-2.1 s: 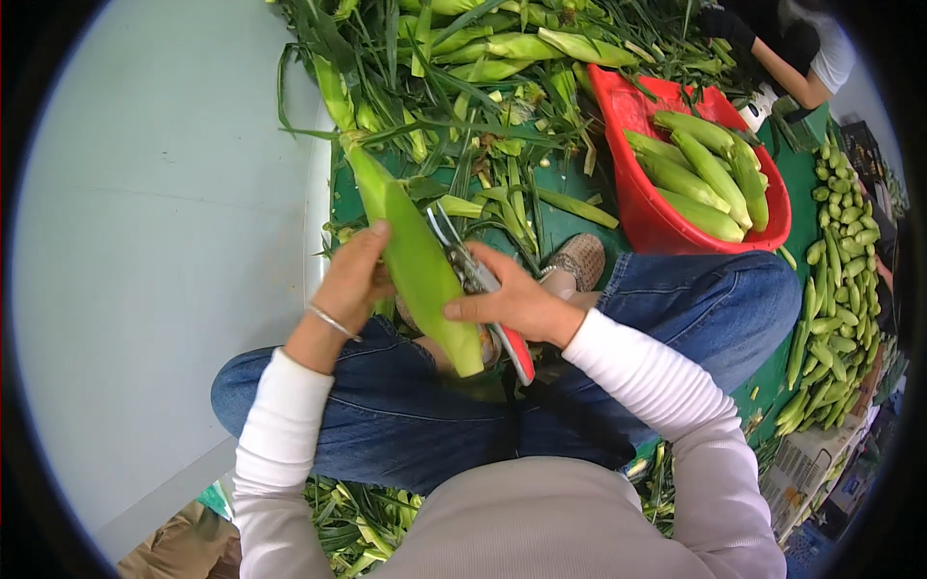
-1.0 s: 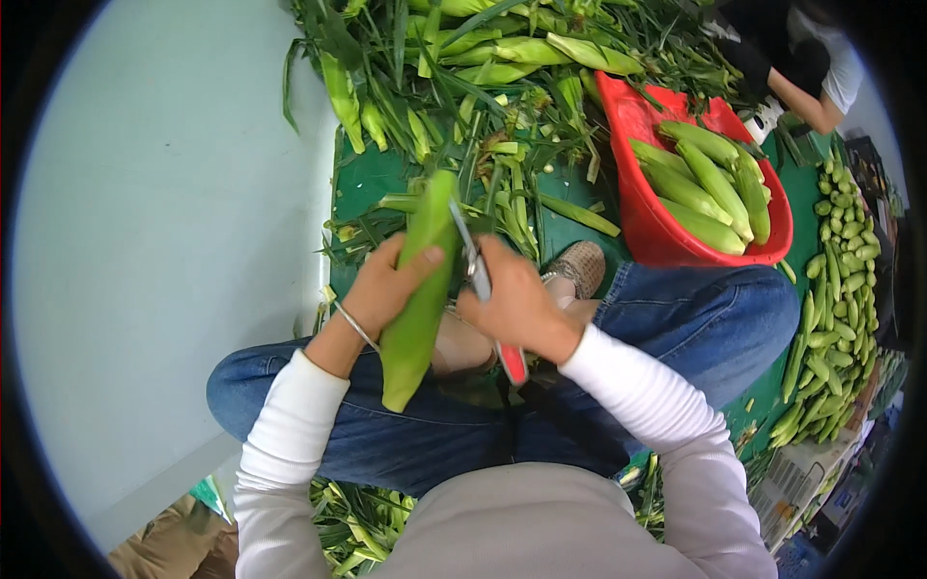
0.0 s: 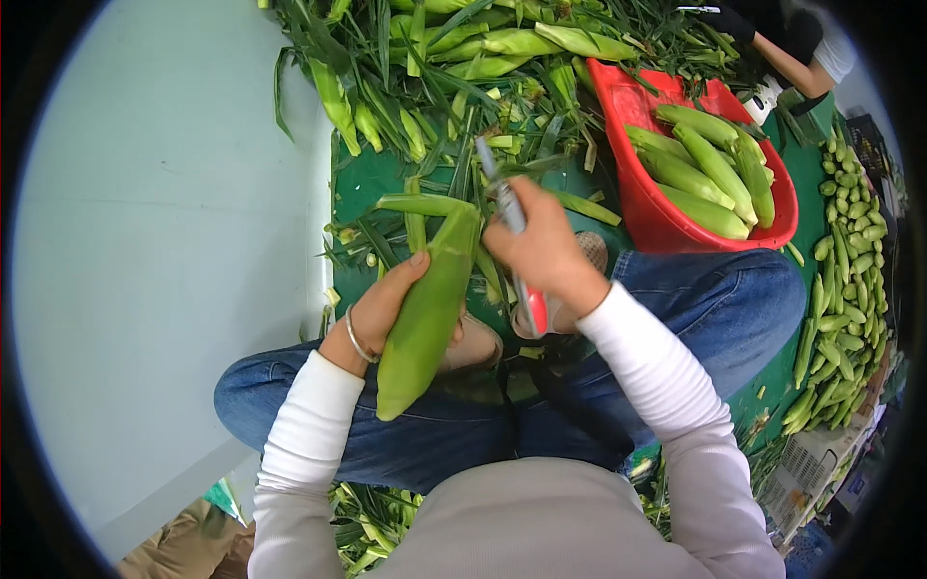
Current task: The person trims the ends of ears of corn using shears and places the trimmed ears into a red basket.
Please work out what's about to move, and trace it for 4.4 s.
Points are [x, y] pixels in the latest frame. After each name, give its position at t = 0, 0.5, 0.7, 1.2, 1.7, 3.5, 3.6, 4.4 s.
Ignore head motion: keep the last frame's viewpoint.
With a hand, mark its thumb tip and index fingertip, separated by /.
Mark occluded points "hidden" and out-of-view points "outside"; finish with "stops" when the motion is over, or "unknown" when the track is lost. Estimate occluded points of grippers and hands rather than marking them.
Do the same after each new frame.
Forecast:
red-handled shears: [511, 214] [554, 252] [725, 141] [807, 207] [729, 163] [533, 223] [532, 225] [515, 254]
green ear of corn: [429, 311] [472, 256] [673, 142] [756, 204] stops
green ear of corn: hidden [563, 84] [563, 84] [563, 84] [563, 84] [379, 245] [380, 248] [450, 243]
bunch of corn husk scraps: [514, 145] [514, 145] [514, 145] [514, 145] [461, 189] [417, 297] stops
left hand: [415, 245]/[461, 276] [301, 145]/[321, 129] [342, 117]/[349, 109] [577, 167]/[582, 144] [458, 214]/[451, 207] [320, 313]/[306, 290] [323, 315]/[307, 291] [359, 201]/[335, 177]
right hand: [486, 240]/[497, 216] [529, 296]/[539, 224] [715, 192]/[718, 127] [799, 227]/[809, 192] [709, 190]/[717, 146] [522, 245]/[509, 198] [520, 245]/[507, 198] [488, 262]/[478, 244]

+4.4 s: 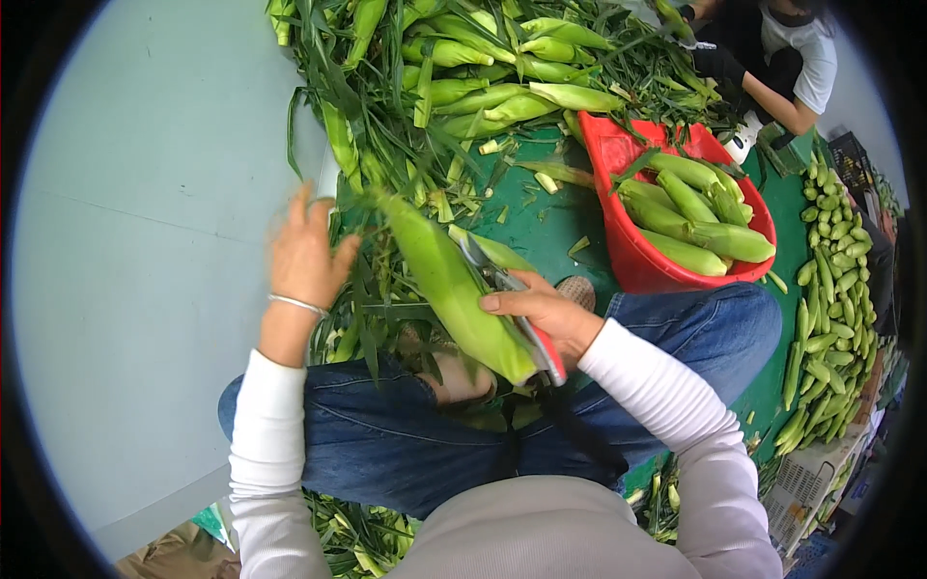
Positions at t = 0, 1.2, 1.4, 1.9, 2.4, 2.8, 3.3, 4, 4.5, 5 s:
red-handled shears: [507, 297] [492, 286] [540, 232] [512, 264] [509, 288] [494, 289] [483, 320] [706, 176] [708, 169] [663, 186]
green ear of corn: [452, 287] [424, 323] [438, 331] [437, 309] [439, 318] [437, 331] [440, 322] [679, 181] [676, 169] [632, 169]
long dark green corn leaf: [634, 166] [634, 166] [634, 166] [634, 166] [634, 166] [634, 166] [634, 166] [634, 166] [609, 155] hidden
left hand: [365, 245]/[343, 221] [446, 277]/[436, 273] [457, 306]/[446, 287] [403, 254]/[446, 257] [414, 261]/[452, 271] [418, 267]/[469, 289] [392, 247]/[419, 257] [446, 229]/[434, 207] [580, 177]/[578, 178] [498, 155]/[497, 140]
right hand: [484, 304]/[473, 288] [478, 301]/[485, 262] [522, 233]/[536, 212] [495, 278]/[504, 253] [499, 304]/[503, 272] [483, 299]/[493, 278] [448, 343]/[457, 300] [678, 184]/[698, 160] [680, 177]/[701, 146] [648, 205]/[661, 162]

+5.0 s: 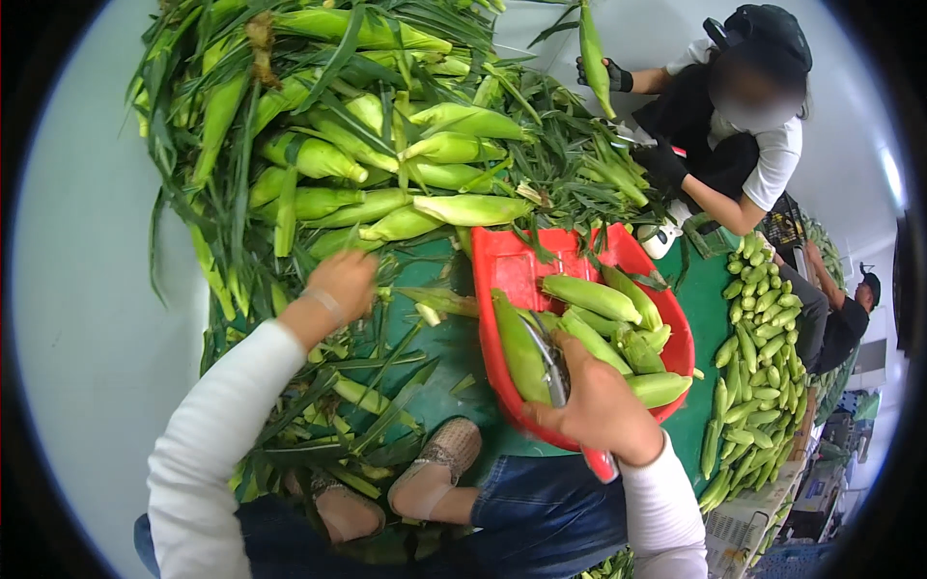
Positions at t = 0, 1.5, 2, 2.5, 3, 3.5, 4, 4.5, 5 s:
red-handled shears: [558, 379] [347, 525] [363, 511] [342, 515] [309, 539] [302, 515] [301, 511] [314, 443] [331, 472]
pale green ear of corn: [472, 210] [263, 454] [201, 428] [219, 441] [272, 470] [307, 517] [300, 508] [304, 409] [278, 402]
left hand: [369, 292]/[368, 272] [185, 472]/[196, 442] [140, 463]/[147, 444] [158, 463]/[163, 445] [279, 520]/[254, 482] [234, 509]/[268, 485] [256, 501]/[285, 499] [198, 428]/[199, 406] [206, 453]/[260, 485]
right hand: [533, 410]/[561, 339] [337, 552]/[311, 504] [353, 531]/[343, 491] [322, 516]/[314, 493] [320, 551]/[286, 515] [290, 520]/[283, 493] [291, 526]/[282, 492] [324, 502]/[326, 426] [327, 488]/[317, 423]

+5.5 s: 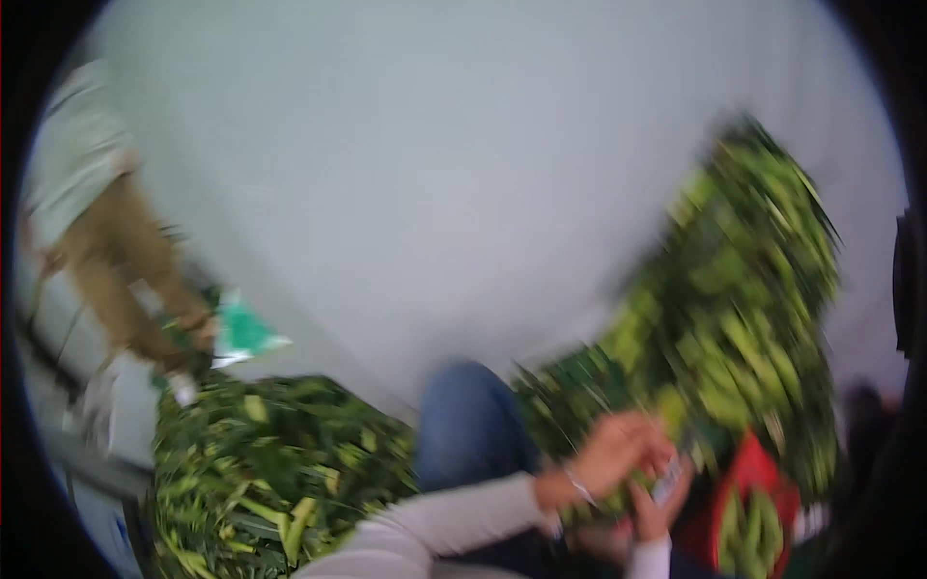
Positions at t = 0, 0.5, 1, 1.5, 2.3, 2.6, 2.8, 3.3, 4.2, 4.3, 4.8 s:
red-handled shears: [666, 481] [711, 493] [745, 500] [762, 505] [737, 505] [720, 512] [681, 524] [613, 494] [675, 492] [670, 494] [678, 471]
pale green ear of corn: [666, 420] [618, 467] [725, 488] [736, 522] stops
green ear of corn: [705, 357] [705, 357] [705, 357] [705, 357] [703, 394] [688, 429] [659, 409] [589, 403] [636, 443] [631, 445] [611, 477]
left hand: [656, 431]/[663, 445] [640, 525]/[644, 517] [588, 338]/[592, 311] [649, 392]/[655, 379] [685, 403]/[686, 406] [667, 411]/[679, 432] [648, 392]/[656, 391] [576, 394]/[582, 385] [636, 465]/[647, 437] [624, 471]/[635, 443] [635, 470]/[631, 468]
right hand: [621, 477]/[661, 445] [567, 525]/[599, 471] [723, 509]/[751, 493] [746, 523]/[766, 510] [721, 511]/[746, 492] [706, 515]/[725, 494] [662, 530]/[678, 506] [598, 495]/[603, 474] [661, 497]/[684, 464] [657, 498]/[672, 474] [662, 470]/[673, 460]

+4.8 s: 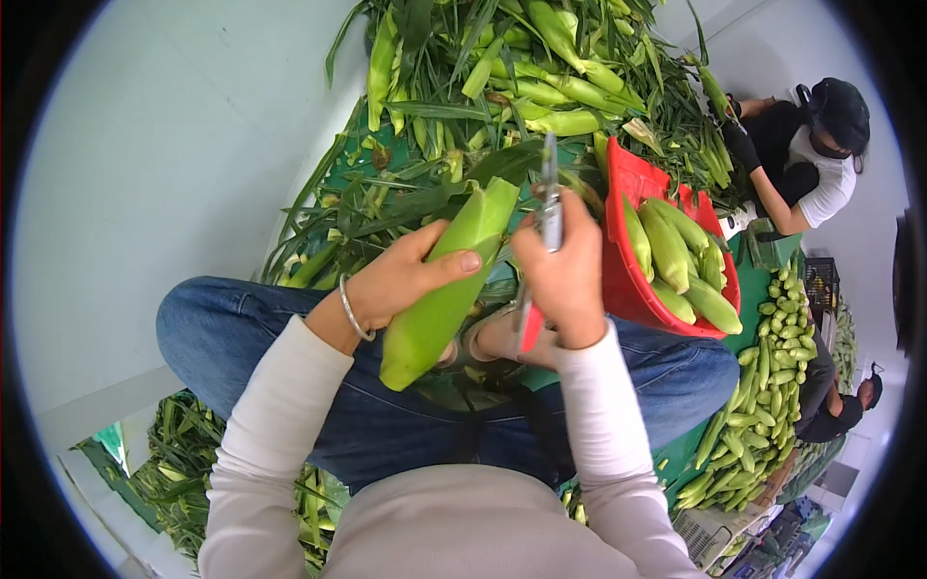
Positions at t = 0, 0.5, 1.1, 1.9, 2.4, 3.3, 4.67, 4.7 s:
red-handled shears: [549, 224] [545, 236] [519, 293] [485, 298] [667, 157] hidden [578, 233] [578, 236]
green ear of corn: [448, 287] [446, 300] [481, 261] [444, 293] [641, 162] [649, 188] stops
green ear of corn: outside outside outside outside outside outside [467, 231] [465, 227]
left hand: [478, 257]/[477, 249] [471, 252]/[486, 263] [445, 207]/[432, 273] [369, 174]/[386, 134] [358, 179]/[365, 147] [426, 17]/[416, 32] [394, 284]/[382, 256] [395, 282]/[382, 264]
right hand: [523, 235]/[532, 210] [522, 238]/[530, 219] [468, 306]/[529, 242] [441, 336]/[472, 266] [665, 185]/[672, 162] [662, 215]/[665, 187] [555, 238]/[558, 205] [556, 243]/[560, 206]

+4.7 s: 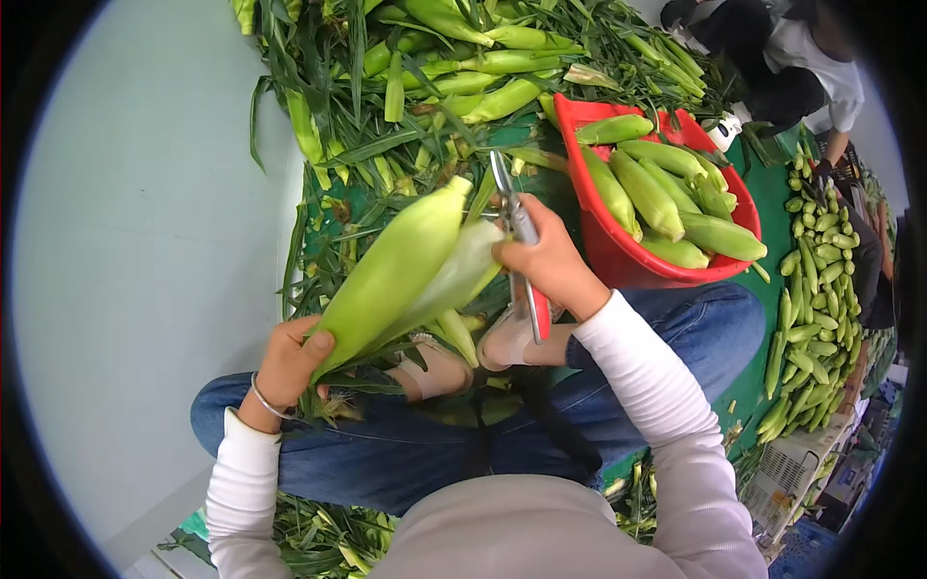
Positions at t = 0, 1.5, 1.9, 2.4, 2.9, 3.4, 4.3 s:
red-handled shears: [521, 229] [502, 264] [459, 313] [476, 307] [477, 298] [482, 302] [632, 104]
green ear of corn: [394, 272] [400, 327] [403, 311] [393, 298] [418, 287] [423, 288] [609, 120]
left hand: [348, 347]/[344, 328] [331, 379]/[330, 331] [379, 260]/[400, 265] [418, 307]/[404, 273] [382, 258]/[379, 241] [417, 305]/[423, 335] [298, 265]/[288, 226]
right hand: [497, 247]/[493, 204] [492, 253]/[470, 259] [436, 344]/[424, 306] [470, 321]/[461, 284] [440, 327]/[460, 256] [454, 333]/[447, 269] [642, 139]/[640, 102]

